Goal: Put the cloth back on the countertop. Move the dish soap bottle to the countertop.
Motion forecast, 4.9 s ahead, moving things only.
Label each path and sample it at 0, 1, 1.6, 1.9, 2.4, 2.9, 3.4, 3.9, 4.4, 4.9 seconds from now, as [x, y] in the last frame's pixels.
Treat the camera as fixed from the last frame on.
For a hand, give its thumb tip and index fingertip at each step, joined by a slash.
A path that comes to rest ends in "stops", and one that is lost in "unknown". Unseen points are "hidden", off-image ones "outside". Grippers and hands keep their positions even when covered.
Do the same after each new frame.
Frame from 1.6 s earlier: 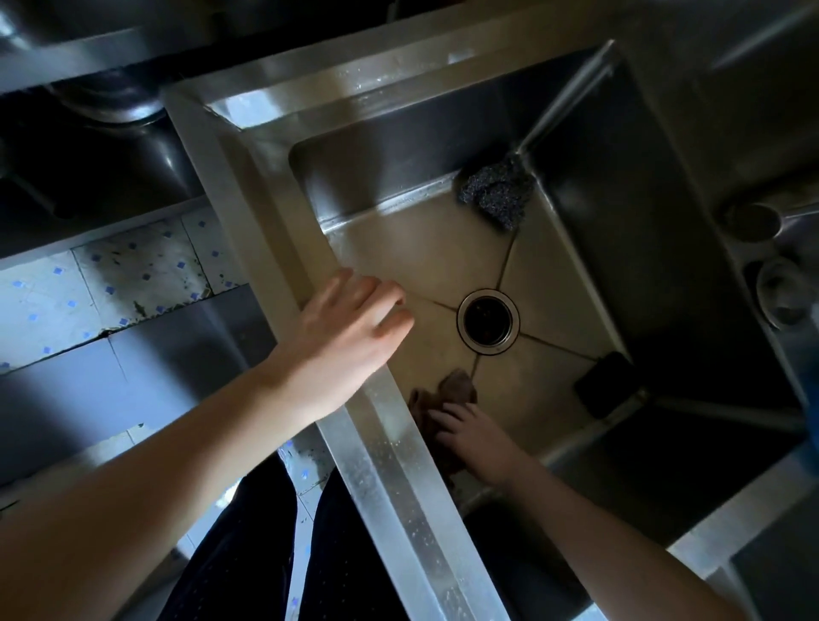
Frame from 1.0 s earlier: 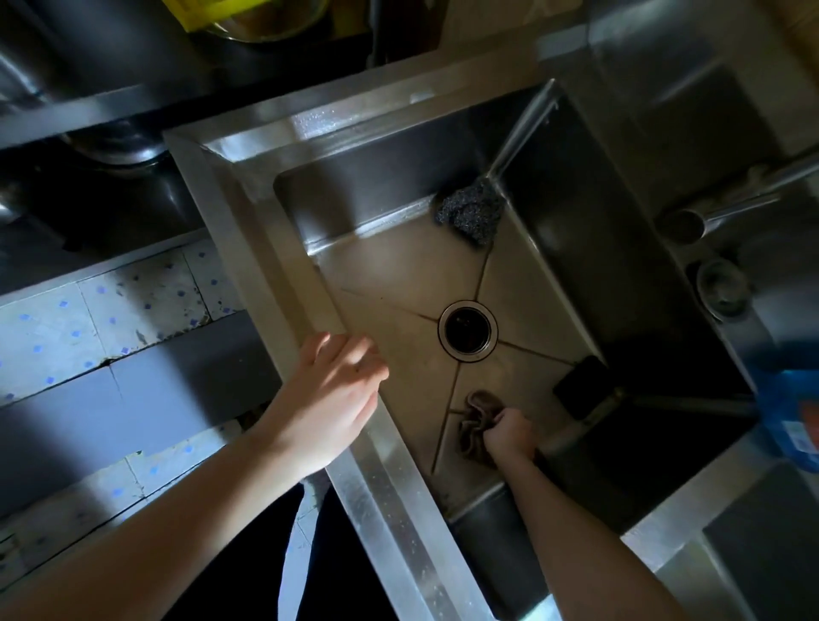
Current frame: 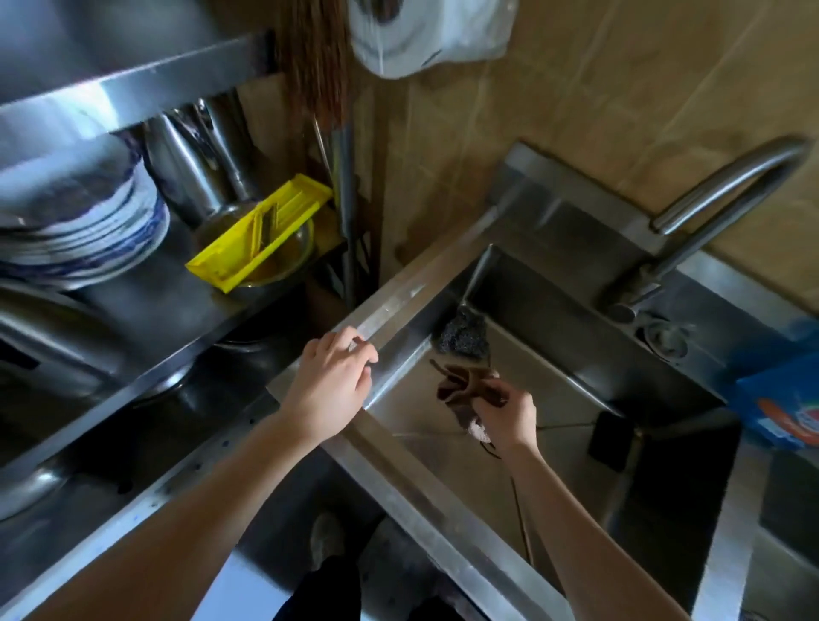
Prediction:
brown cloth: [468, 394] [498, 319] [493, 252] [400, 207] [174, 69] outside [90, 7] [115, 5] [115, 5] hidden
left hand: [362, 373]/[368, 365] [363, 243]/[372, 239] [309, 151]/[316, 149] [109, 127]/[124, 126] outside outside outside [22, 52]/[43, 50] [362, 113]/[368, 117] [574, 179]/[576, 180]
right hand: [478, 404]/[476, 384] [508, 323]/[512, 296] [505, 246]/[509, 216] [405, 199]/[400, 170] [169, 53]/[159, 22] outside outside [275, 39]/[261, 18] [508, 203]/[495, 180] [693, 313]/[683, 289]

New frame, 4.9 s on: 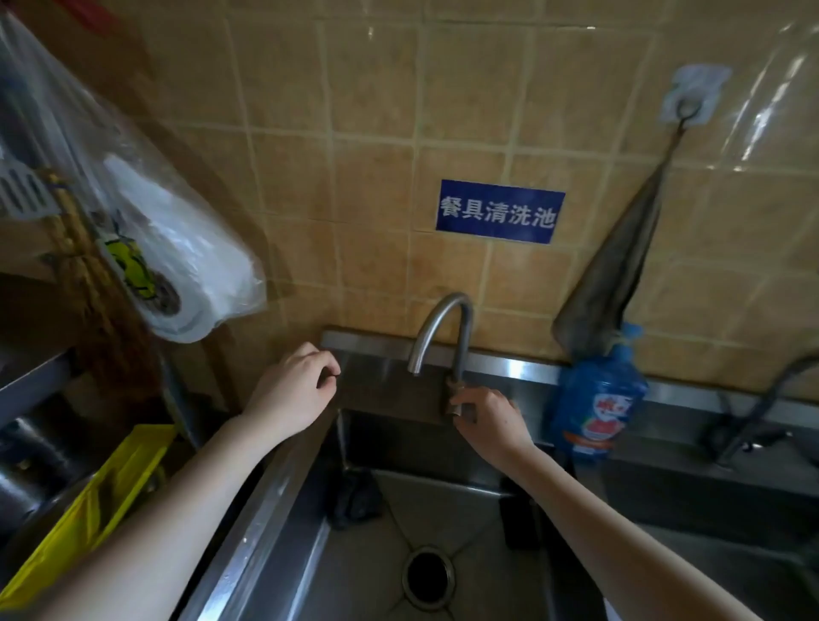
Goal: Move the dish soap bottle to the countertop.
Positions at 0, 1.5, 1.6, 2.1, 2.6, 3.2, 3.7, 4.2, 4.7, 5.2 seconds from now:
blue dish soap bottle: [598, 403] [598, 403] [598, 403] [588, 402] [597, 420] [617, 438] [594, 377] [455, 329] [162, 388] outside
left hand: [335, 372]/[338, 371] [563, 395]/[554, 375] [572, 401]/[557, 372] [606, 405]/[591, 363] [615, 423]/[597, 377] [640, 445]/[613, 397] [632, 384]/[581, 333] [485, 328]/[424, 274] [104, 416]/[43, 331] outside
right hand: [458, 414]/[447, 401] [636, 436]/[643, 412] [623, 434]/[633, 405] [599, 431]/[609, 393] [608, 446]/[615, 405] [630, 472]/[630, 427] [619, 418]/[610, 367] [486, 375]/[472, 321] [178, 447]/[161, 370] outside

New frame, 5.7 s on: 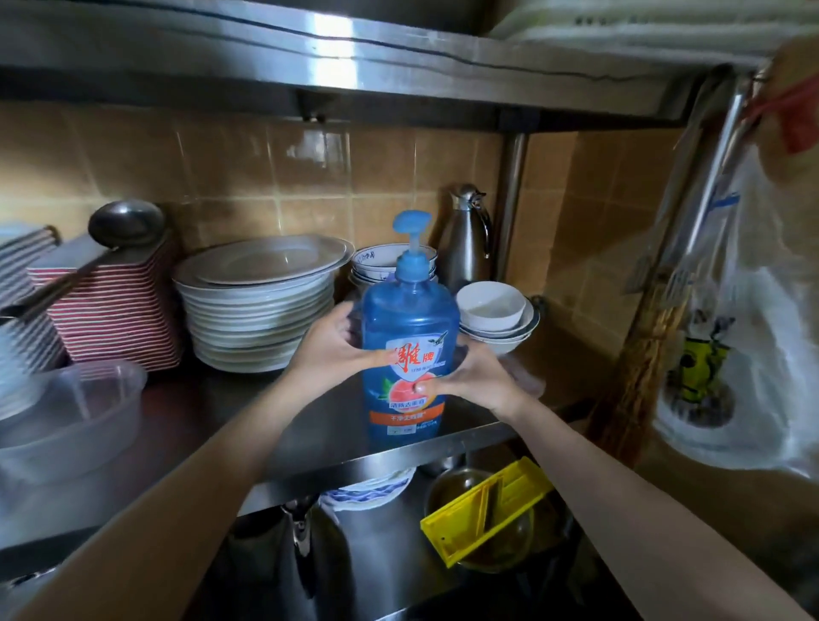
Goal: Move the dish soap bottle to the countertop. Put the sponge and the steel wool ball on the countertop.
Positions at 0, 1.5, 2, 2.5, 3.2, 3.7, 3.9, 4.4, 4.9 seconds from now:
blue dish soap bottle: [408, 355] [383, 334] [383, 334] hidden hidden hidden hidden hidden hidden
left hand: [398, 358]/[382, 314] [438, 460]/[429, 437] outside/[580, 612] outside outside outside outside outside outside
right hand: [416, 390]/[415, 343] [570, 533]/[575, 487] outside outside outside outside outside outside outside

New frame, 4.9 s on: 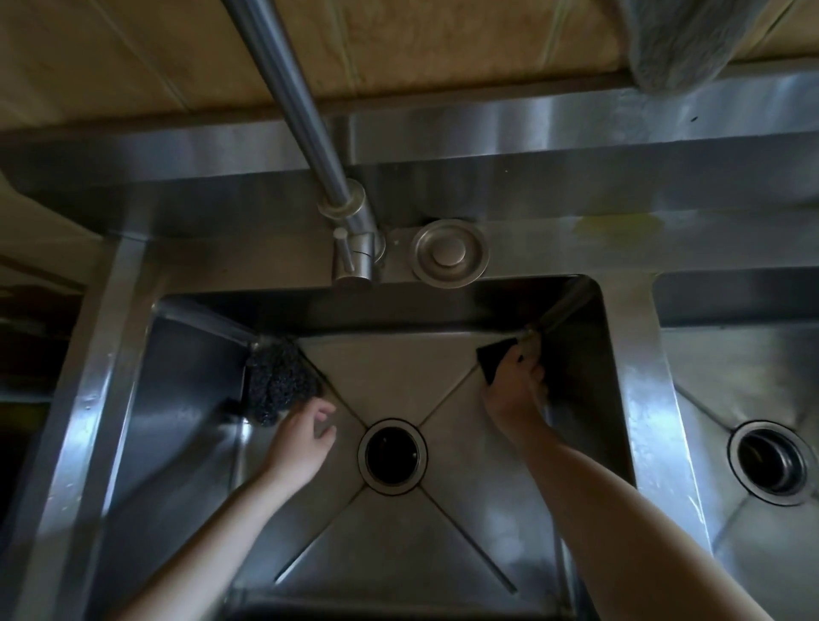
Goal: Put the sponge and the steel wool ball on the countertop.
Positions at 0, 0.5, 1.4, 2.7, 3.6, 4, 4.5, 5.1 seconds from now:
dark green sponge: [500, 360] [474, 394] [385, 401] [406, 393] [379, 425] [305, 419] [119, 448] outside
steel wool ball: [278, 380] [278, 380] [278, 380] [321, 406] [295, 433] [193, 437] outside outside
left hand: [330, 426]/[331, 408] [295, 451]/[295, 432] [250, 474]/[242, 450] [292, 439]/[289, 391] [271, 474]/[251, 418] [138, 508]/[107, 437] outside unknown
right hand: [492, 383]/[520, 349] [463, 424]/[497, 384] [370, 442]/[392, 399] [398, 430]/[407, 391] [369, 472]/[386, 426] [297, 475]/[309, 414] [105, 544]/[110, 431] outside

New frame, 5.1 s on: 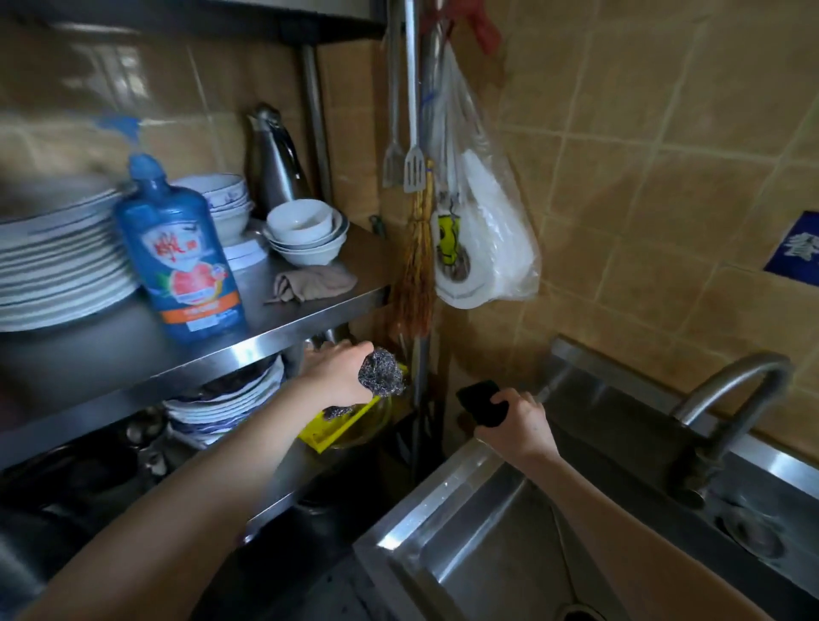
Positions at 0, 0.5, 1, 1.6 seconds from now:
dark green sponge: [482, 402] [315, 370] [121, 358] [107, 355]
steel wool ball: [380, 373] [154, 364] [15, 379] [24, 376]
left hand: [369, 393]/[371, 352] [177, 386]/[148, 359] [39, 407]/[15, 366] [27, 406]/[12, 348]
right hand: [477, 428]/[491, 397] [311, 393]/[322, 366] [126, 377]/[141, 360] [105, 371]/[131, 346]

